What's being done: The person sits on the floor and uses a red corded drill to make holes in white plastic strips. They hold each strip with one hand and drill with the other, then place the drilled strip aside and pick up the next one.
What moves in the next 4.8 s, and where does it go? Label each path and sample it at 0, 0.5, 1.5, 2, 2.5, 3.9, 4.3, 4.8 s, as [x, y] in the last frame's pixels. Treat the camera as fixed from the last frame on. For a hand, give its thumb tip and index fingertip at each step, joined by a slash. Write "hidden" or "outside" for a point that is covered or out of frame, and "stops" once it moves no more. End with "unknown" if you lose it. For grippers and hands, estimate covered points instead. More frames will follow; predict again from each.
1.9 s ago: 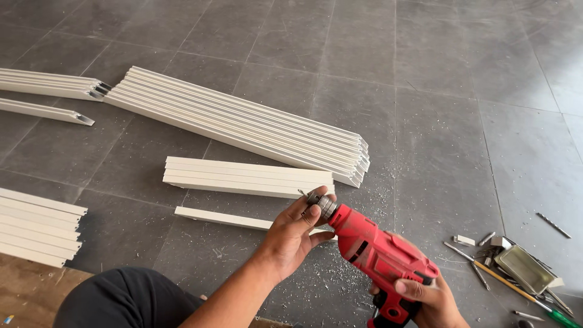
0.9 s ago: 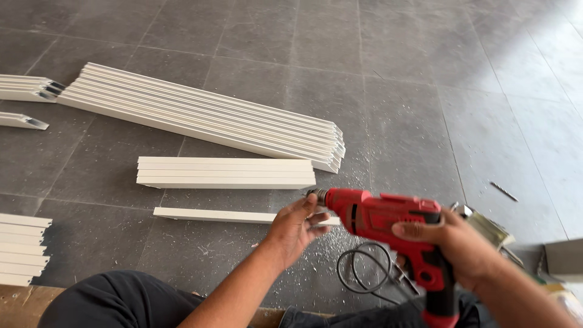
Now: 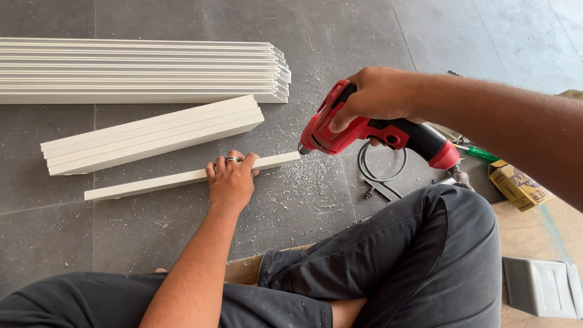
short white plastic strip: [195, 177] [194, 177] [185, 185] stops
left hand: [256, 171]/[255, 160] [256, 171]/[256, 160] [265, 173]/[262, 168] [264, 174]/[267, 170] stops
right hand: [334, 129]/[341, 114] [332, 130]/[339, 114] [348, 147]/[329, 119] [360, 150]/[344, 119] [367, 157]/[352, 121] [366, 158]/[346, 123] [370, 157]/[349, 124] [363, 160]/[344, 124]

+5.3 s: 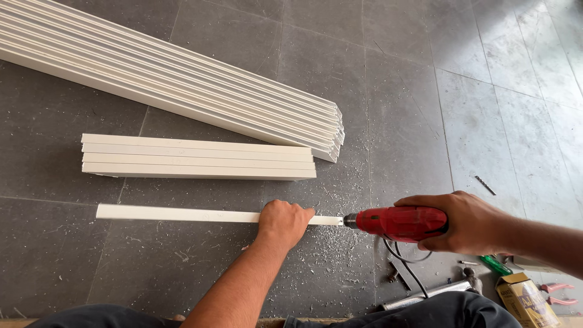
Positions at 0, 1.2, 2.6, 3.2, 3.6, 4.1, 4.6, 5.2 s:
red corded drill: [404, 223] [467, 180] [404, 210] [401, 208] [397, 206] [413, 215] [421, 227] [409, 221]
short white plastic strip: [221, 216] [217, 216] [217, 219] [203, 221] [218, 226] [213, 222] [218, 228] [218, 228]
left hand: [293, 224]/[297, 218] [292, 219]/[297, 211] [238, 219]/[242, 206] [203, 211]/[178, 225] [240, 207]/[212, 203] [278, 228]/[282, 209] [293, 227]/[289, 209] [294, 229]/[292, 209]
right hand: [415, 252]/[393, 204] [473, 203]/[468, 163] [415, 208]/[402, 201] [411, 206]/[400, 202] [409, 207]/[397, 201] [422, 221]/[409, 204] [430, 244]/[418, 209] [409, 239]/[401, 203]

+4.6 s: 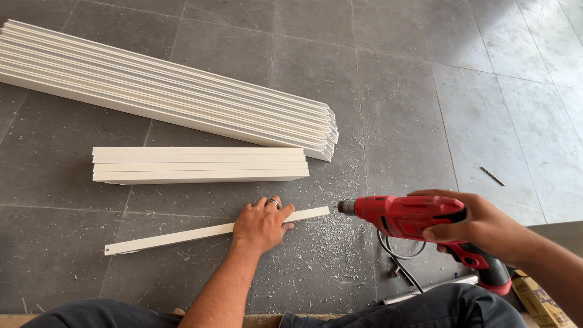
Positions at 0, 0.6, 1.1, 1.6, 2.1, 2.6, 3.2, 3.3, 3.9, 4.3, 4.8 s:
red corded drill: [414, 219] [400, 212] [398, 212] [398, 212] [385, 198] [356, 180] [388, 202] [394, 206] [402, 215] [402, 214] [394, 203]
short white plastic strip: [220, 230] [221, 230] [220, 230] [220, 230] [220, 229] [216, 227] [210, 229] [210, 227] [214, 218] stops
right hand: [422, 234]/[411, 201] [398, 229]/[393, 195] [398, 230]/[392, 194] [401, 231]/[392, 196] [386, 218]/[374, 182] [360, 192]/[343, 169] [389, 226]/[373, 190] [398, 229]/[383, 190] [409, 236]/[394, 198] [408, 235]/[399, 200] [404, 225]/[389, 190]

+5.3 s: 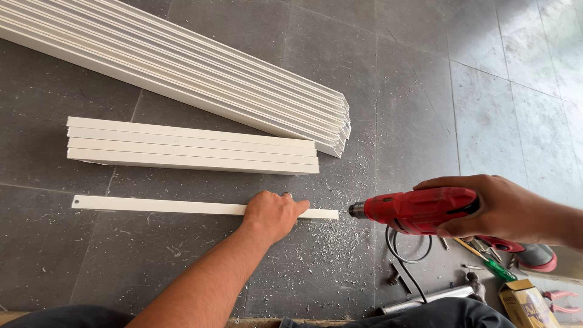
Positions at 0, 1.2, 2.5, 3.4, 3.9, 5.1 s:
red corded drill: [424, 210] [409, 216] [412, 221] [410, 223] [407, 224] [397, 218]
short white plastic strip: [208, 208] [210, 198] [213, 197] stops
right hand: [432, 234]/[415, 190] [408, 235]/[394, 199] [418, 246]/[409, 205] [413, 251]/[400, 203] [414, 253]/[400, 205] [415, 246]/[391, 199]

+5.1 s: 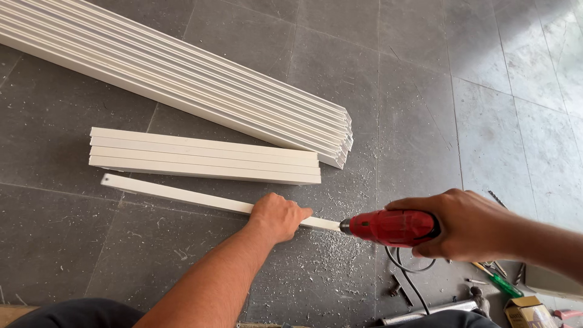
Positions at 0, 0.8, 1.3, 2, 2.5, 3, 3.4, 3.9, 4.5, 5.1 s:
red corded drill: [395, 228] [404, 233] [401, 226] [398, 217] [396, 230] [396, 226] [398, 226] [411, 221] [440, 219] [437, 219]
short white plastic strip: [221, 203] [144, 184] outside hidden hidden hidden hidden hidden hidden hidden
short white plastic strip: [205, 170] [205, 170] [205, 170] [205, 170] [216, 170] [232, 191] [245, 218] [244, 301] [273, 281] [270, 256]
left hand: [289, 218]/[297, 215] [198, 206]/[209, 193] outside [42, 153]/[54, 134] [231, 167]/[233, 156] [238, 189]/[229, 170] [250, 215]/[254, 205] [252, 298]/[255, 284] [279, 275]/[286, 261] [276, 248]/[284, 235]
right hand: [412, 256]/[390, 210] [414, 233]/[406, 223] unknown

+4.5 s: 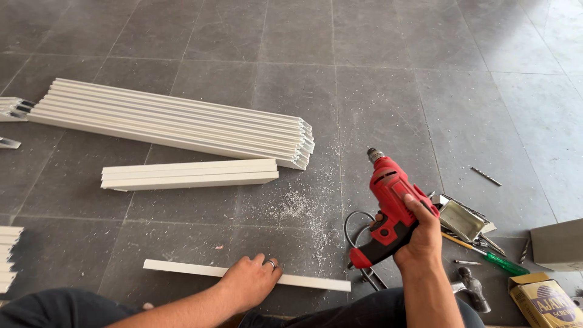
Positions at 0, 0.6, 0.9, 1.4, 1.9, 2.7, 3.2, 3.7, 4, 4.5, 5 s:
red corded drill: [395, 199] [393, 200] [389, 202] [378, 207] [386, 214] [373, 220] [369, 217] [330, 193] [317, 197] [355, 206] [357, 208]
short white plastic strip: [247, 275] [239, 252] [210, 193] [217, 223] [208, 220] [206, 222] stops
left hand: [267, 277]/[274, 265] [261, 252]/[269, 241] [237, 191]/[240, 185] [237, 228]/[247, 217] [275, 233]/[272, 219] [277, 228]/[277, 217] [276, 228]/[276, 217] [274, 226]/[275, 214] [273, 227]/[273, 214] [280, 229]/[275, 221] [273, 227]/[276, 225]
right hand: [407, 197]/[399, 190] [404, 198]/[394, 193] [400, 199]/[392, 195] [386, 205]/[380, 200] [392, 223]/[386, 197] [373, 232]/[372, 202] [371, 228]/[369, 199] [306, 189]/[320, 185] [299, 198]/[319, 192] [351, 225]/[345, 198] [359, 226]/[353, 194]

